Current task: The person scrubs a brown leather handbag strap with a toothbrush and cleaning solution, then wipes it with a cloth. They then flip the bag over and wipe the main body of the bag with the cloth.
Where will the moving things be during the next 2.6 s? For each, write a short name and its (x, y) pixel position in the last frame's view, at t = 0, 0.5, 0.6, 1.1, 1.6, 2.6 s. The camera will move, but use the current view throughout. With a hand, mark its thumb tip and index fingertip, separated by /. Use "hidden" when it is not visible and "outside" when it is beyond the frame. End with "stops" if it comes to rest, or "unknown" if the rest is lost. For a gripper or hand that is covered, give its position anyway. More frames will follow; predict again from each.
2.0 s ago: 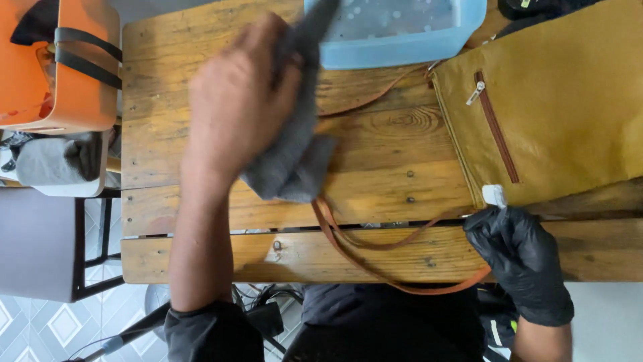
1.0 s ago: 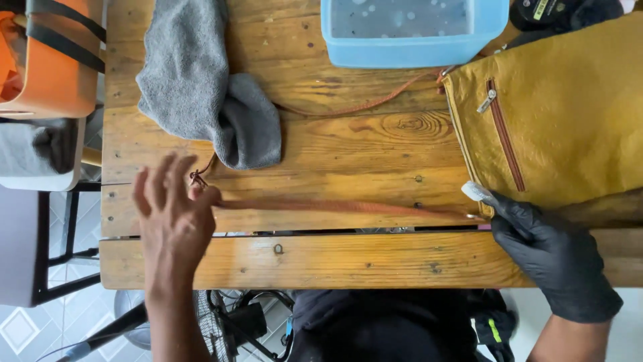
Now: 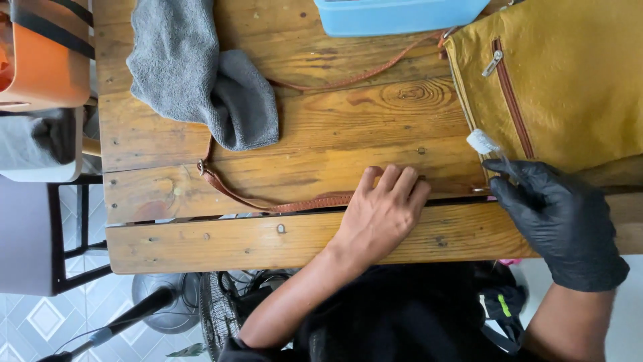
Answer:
mustard and black leather handbag with brown strap: (558, 80) (577, 87) (576, 82) (515, 125) (494, 134) (442, 226)
clear toothbrush with white bristles: (502, 163) (571, 156) (615, 144) outside outside outside
crumpled black glove: outside outside outside outside (608, 18) outside
left hand: (419, 191)/(415, 188) (437, 206)/(429, 191) (441, 215)/(437, 200) (348, 223)/(336, 211) (416, 149)/(391, 136) (332, 262)/(315, 261)
right hand: (498, 183)/(503, 160) (542, 180)/(550, 156) (576, 168)/(583, 148) outside (567, 12)/(635, 24) outside

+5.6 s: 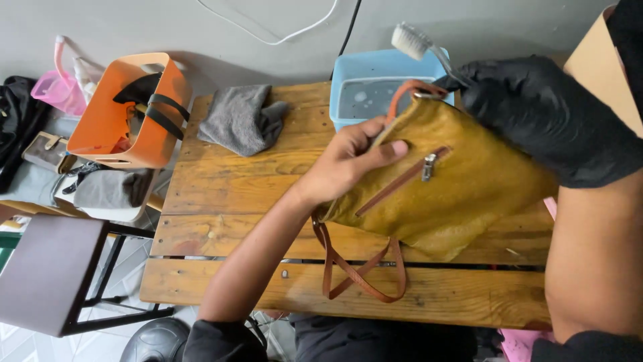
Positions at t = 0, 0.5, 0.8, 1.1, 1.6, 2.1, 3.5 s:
mustard and black leather handbag with brown strap: (442, 181) (250, 80) (256, 117) (261, 146) (387, 221) (389, 228) (389, 228)
grey microfiber cloth: (241, 119) (241, 119) (241, 119) (241, 119) (241, 119) (241, 119) (362, 155)
clear toothbrush with white bristles: (444, 62) (501, 109) (522, 127) (531, 120) (536, 124) (530, 141) (520, 167)
left hand: (402, 151)/(411, 147) (125, 107)/(125, 102) unknown
right hand: (465, 97)/(449, 106) (559, 49)/(549, 66) (538, 142)/(544, 149) (537, 142)/(542, 139) (543, 142)/(549, 131) (534, 156)/(546, 151) (428, 191)/(432, 142)

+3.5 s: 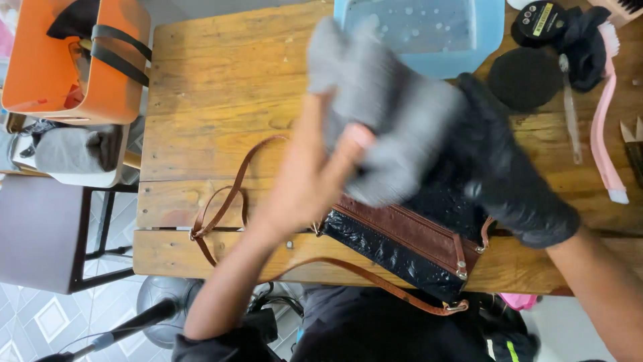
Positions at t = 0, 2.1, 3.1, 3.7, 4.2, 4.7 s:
mustard and black leather handbag with brown strap: (412, 226) (428, 192) (437, 205) (440, 207) (425, 209) (425, 209)
grey microfiber cloth: (387, 116) (378, 212) (437, 284) (482, 262) (626, 189) (220, 72)
left hand: (354, 132)/(341, 97) (333, 231)/(320, 228) (339, 232)/(322, 227) (449, 230)/(440, 181) (445, 273)/(425, 169) (229, 104)/(197, 59)
right hand: (470, 158)/(474, 84) (381, 229)/(367, 197) (467, 316)/(461, 277) unknown

